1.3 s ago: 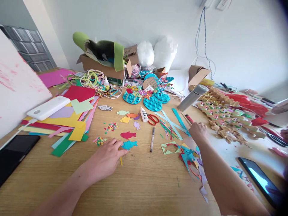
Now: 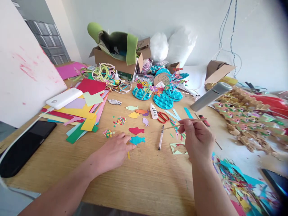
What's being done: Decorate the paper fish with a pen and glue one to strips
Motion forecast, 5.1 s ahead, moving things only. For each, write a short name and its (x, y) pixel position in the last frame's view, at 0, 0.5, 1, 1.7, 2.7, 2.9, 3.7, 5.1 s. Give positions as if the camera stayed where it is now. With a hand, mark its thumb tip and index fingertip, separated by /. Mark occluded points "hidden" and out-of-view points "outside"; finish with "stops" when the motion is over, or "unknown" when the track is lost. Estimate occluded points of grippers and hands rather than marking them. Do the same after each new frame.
wooden stick: (184, 124) (167, 130) (161, 127) (158, 127) (153, 130) stops
right hand: (185, 120)/(179, 124) (151, 130)/(149, 135) (147, 130)/(147, 135) (147, 130)/(147, 136) (141, 132)/(140, 136) (140, 132)/(139, 136) (139, 133)/(137, 136) (138, 134)/(137, 140)

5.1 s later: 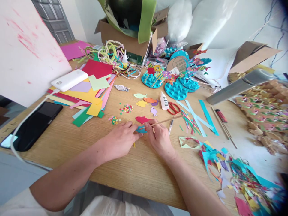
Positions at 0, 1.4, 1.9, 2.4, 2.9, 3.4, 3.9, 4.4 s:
wooden stick: (162, 122) (163, 123) (162, 122) (161, 123) (161, 122) (162, 122) (163, 123) (188, 131)
right hand: (146, 124)/(144, 129) (147, 123)/(144, 126) (146, 125)/(146, 130) (146, 125)/(145, 130) (146, 125)/(145, 131) (146, 125)/(145, 130) (147, 124)/(144, 127) (160, 120)/(157, 118)

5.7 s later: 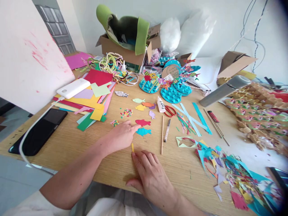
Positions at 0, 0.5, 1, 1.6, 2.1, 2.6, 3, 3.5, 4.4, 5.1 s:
blue paper fish: (144, 131) (144, 131) (144, 131) (144, 131) (144, 131) (144, 131) (144, 132) (145, 135) (146, 141) (140, 153)
small yellow paper strip: (133, 148) (134, 182) (157, 115) (153, 123) (156, 121) (160, 117) (160, 117) (159, 118) (167, 138) (167, 146)
left hand: (129, 133)/(141, 128) (131, 132)/(142, 127) (136, 130)/(139, 128) (135, 131)/(136, 129) (135, 131)/(136, 130) (134, 129)/(136, 130) (138, 131)/(139, 133) (138, 145)/(136, 141) (142, 158)/(141, 148) (137, 187)/(132, 167)
right hand: (126, 184)/(132, 155) (143, 198)/(134, 195) (164, 116)/(161, 117) (156, 119)/(156, 122) (159, 118)/(159, 120) (166, 115)/(163, 117) (166, 116)/(162, 116) (164, 117)/(161, 116) (172, 139)/(167, 136) (174, 148)/(170, 144)

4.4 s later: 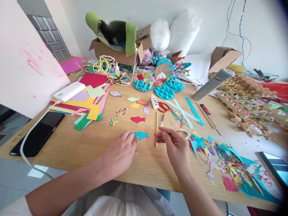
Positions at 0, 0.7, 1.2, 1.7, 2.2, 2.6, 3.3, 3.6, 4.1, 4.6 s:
blue paper fish: (141, 136) (136, 148) (134, 150) (135, 156) (134, 184) (136, 123) (136, 108) (140, 112) (139, 113) (138, 115)
small yellow paper strip: (158, 131) (159, 138) (157, 140) (156, 141) (157, 140) (151, 120) hidden hidden hidden hidden
left hand: (137, 151)/(136, 143) (134, 179)/(129, 161) (131, 173)/(127, 151) (128, 188)/(127, 159) (120, 184)/(127, 183) (126, 124)/(129, 125) (128, 114)/(128, 106) (130, 117)/(133, 109) (132, 115)/(133, 111) (133, 114)/(132, 107)
right hand: (163, 131)/(159, 129) (164, 138)/(161, 136) (162, 140)/(158, 137) (161, 141)/(157, 138) (161, 140)/(157, 138) (159, 118)/(156, 116) (150, 110)/(145, 111) (149, 112)/(149, 111) stops

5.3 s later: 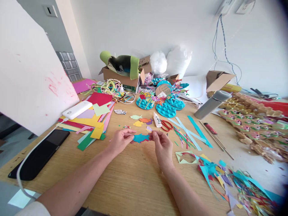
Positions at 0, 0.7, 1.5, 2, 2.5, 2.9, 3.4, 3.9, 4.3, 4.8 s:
blue paper fish: (141, 138) (137, 131) (138, 132) (140, 132) stops
left hand: (136, 137)/(137, 133) (134, 134)/(133, 130) (134, 135)/(133, 128) (135, 136)/(134, 130) (136, 137)/(135, 130) (136, 137)/(136, 131) (136, 136)/(135, 131) (136, 137)/(135, 132) stops
right hand: (153, 132)/(152, 133) (142, 139)/(142, 140) (143, 139)/(144, 141) (140, 142)/(140, 142) (139, 141)/(140, 143) stops

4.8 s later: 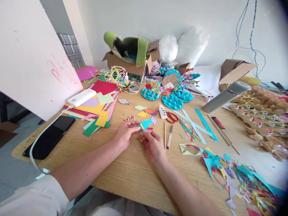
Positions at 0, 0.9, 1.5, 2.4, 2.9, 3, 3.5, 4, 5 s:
left hand: (142, 127)/(139, 123) (143, 128)/(141, 123) (143, 128)/(140, 124) (141, 128)/(138, 125) (142, 128)/(138, 125) (143, 128)/(138, 126) (141, 123)/(141, 126) (142, 125)/(141, 127) (144, 128)/(142, 130)

